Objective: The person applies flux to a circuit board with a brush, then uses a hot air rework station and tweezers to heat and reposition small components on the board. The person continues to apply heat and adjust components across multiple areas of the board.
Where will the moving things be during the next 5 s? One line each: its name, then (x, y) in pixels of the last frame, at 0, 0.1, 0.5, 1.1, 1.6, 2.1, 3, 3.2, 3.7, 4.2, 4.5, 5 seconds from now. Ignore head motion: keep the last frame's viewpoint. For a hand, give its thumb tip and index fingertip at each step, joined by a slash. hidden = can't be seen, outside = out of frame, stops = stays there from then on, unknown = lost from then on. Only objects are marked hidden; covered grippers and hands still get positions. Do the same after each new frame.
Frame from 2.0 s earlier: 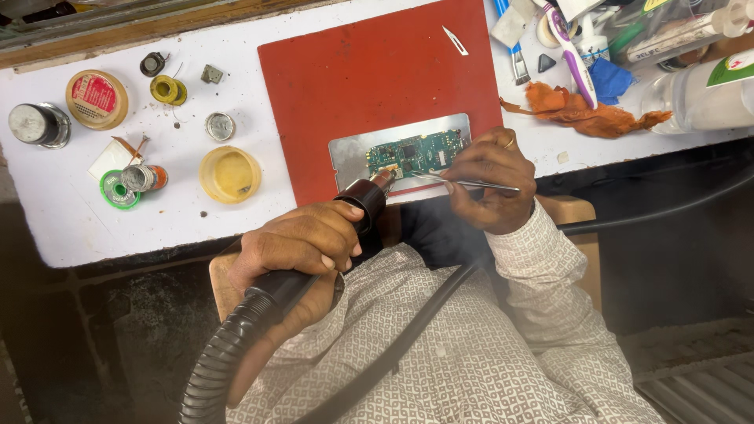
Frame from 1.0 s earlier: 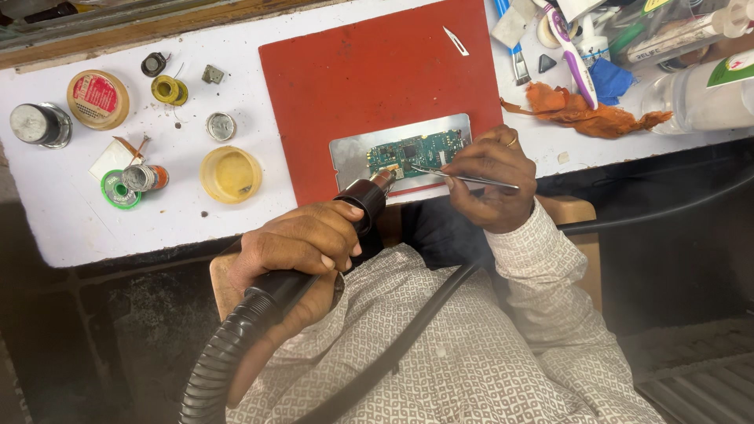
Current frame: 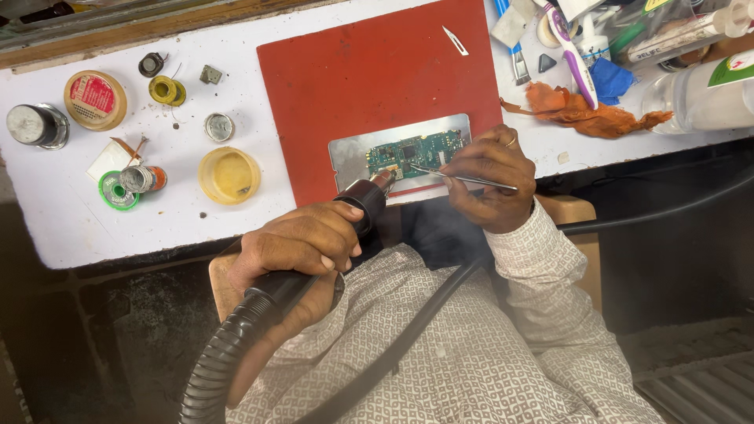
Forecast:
black hot air gun with ribbed hose: (318, 245) (318, 245) (318, 245) (318, 245) (319, 245) (319, 245) (347, 247) (354, 236) stops
left hand: (356, 248)/(322, 253) (357, 249)/(321, 252) (355, 247)/(321, 253) (355, 243)/(320, 254) (357, 250)/(321, 252) (355, 251)/(321, 252) (350, 273)/(381, 259) (352, 250)/(385, 235) (365, 223)/(382, 228) (370, 224)/(383, 231) (368, 229)/(381, 230) (366, 216)/(379, 230)

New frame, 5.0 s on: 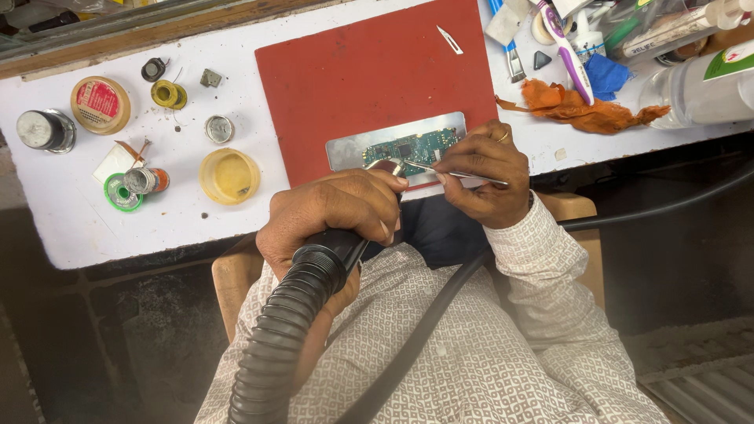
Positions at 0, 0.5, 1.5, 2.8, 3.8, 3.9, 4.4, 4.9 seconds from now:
left hand: (358, 212)/(373, 226) (359, 216)/(370, 230) (355, 243)/(371, 237) (355, 236)/(373, 235) (354, 234)/(374, 236) (346, 249)/(373, 238) (353, 235)/(371, 235) (349, 230)/(370, 234)

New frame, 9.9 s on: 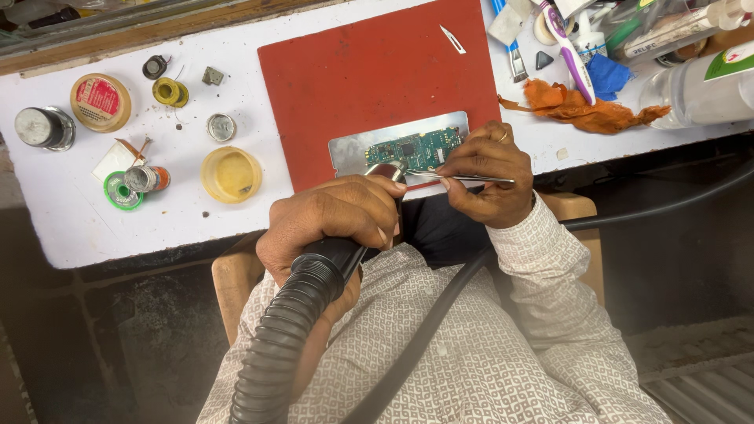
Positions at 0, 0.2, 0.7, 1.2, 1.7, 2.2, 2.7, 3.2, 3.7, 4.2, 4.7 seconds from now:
black hot air gun with ribbed hose: (344, 237) (344, 237) (342, 237) (346, 234) (343, 230) (342, 230) stops
curved metal tweezers: (461, 177) (461, 177) (463, 176) (468, 174) (469, 172) (469, 172) (471, 171) (654, 206) (715, 211) (718, 212) (703, 212)
left hand: (360, 227)/(372, 237) (361, 225)/(374, 235) (353, 225)/(371, 235) (362, 216)/(376, 230) (363, 215)/(375, 226) (363, 224)/(371, 225) (354, 223)/(370, 223) (369, 199)/(369, 211) (316, 293)/(363, 214) (321, 291)/(368, 214) (300, 311)/(361, 213)
right hand: (445, 180)/(444, 172) (445, 180)/(445, 171) (447, 180)/(447, 171) (451, 178)/(450, 165) (452, 177)/(452, 165) (454, 175)/(452, 164) (455, 173)/(454, 162) (625, 191)/(636, 185) (706, 213)/(710, 201) (706, 209)/(711, 199) (696, 211)/(701, 201)

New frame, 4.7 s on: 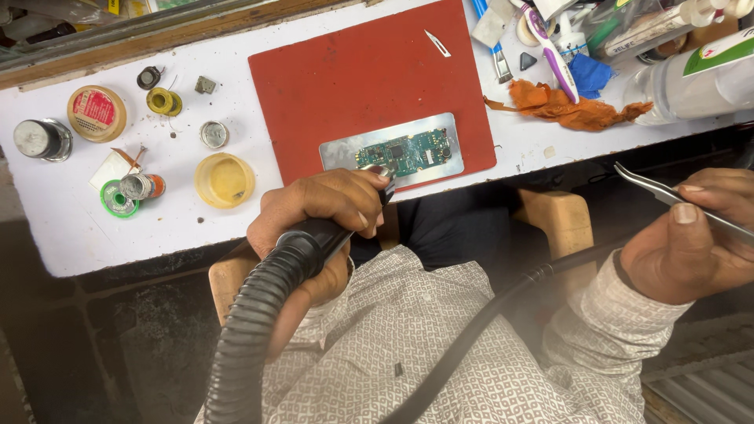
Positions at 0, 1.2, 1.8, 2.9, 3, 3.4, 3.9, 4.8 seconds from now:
curved metal tweezers: (690, 205) (673, 199) stops
left hand: (288, 309)/(351, 214) (275, 317)/(343, 213) (292, 305)/(351, 210) (290, 314)/(354, 216) (281, 322)/(350, 216) (281, 326)/(351, 220) (322, 283)/(353, 218) (278, 318)/(345, 213)
right hand: (683, 205)/(688, 195) (660, 194)/(661, 190) (657, 192)/(662, 189) stops

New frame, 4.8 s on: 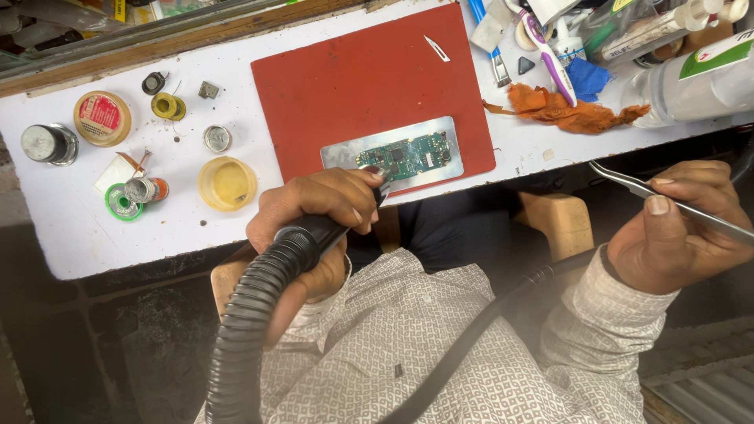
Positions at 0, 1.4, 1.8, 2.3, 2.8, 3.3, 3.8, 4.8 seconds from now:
black hot air gun with ribbed hose: (322, 225) (321, 224) (306, 230) (308, 228) (303, 233) (321, 240) (327, 232) (329, 236)
curved metal tweezers: (669, 200) (670, 201) (668, 200) (669, 202) (667, 198) (483, 175) (454, 174) (460, 185)
left hand: (279, 319)/(345, 215) (276, 316)/(341, 216) (231, 329)/(312, 222) (233, 324)/(316, 223) (214, 324)/(309, 225) (346, 243)/(338, 227) (345, 220)/(346, 220) (340, 239)/(350, 251)
right hand: (650, 193)/(661, 190) (650, 195)/(658, 191) (650, 195)/(662, 187) (649, 196)/(657, 188) (645, 191)/(657, 182) (463, 178)/(462, 164) (440, 179)/(436, 168) (440, 190)/(441, 177)

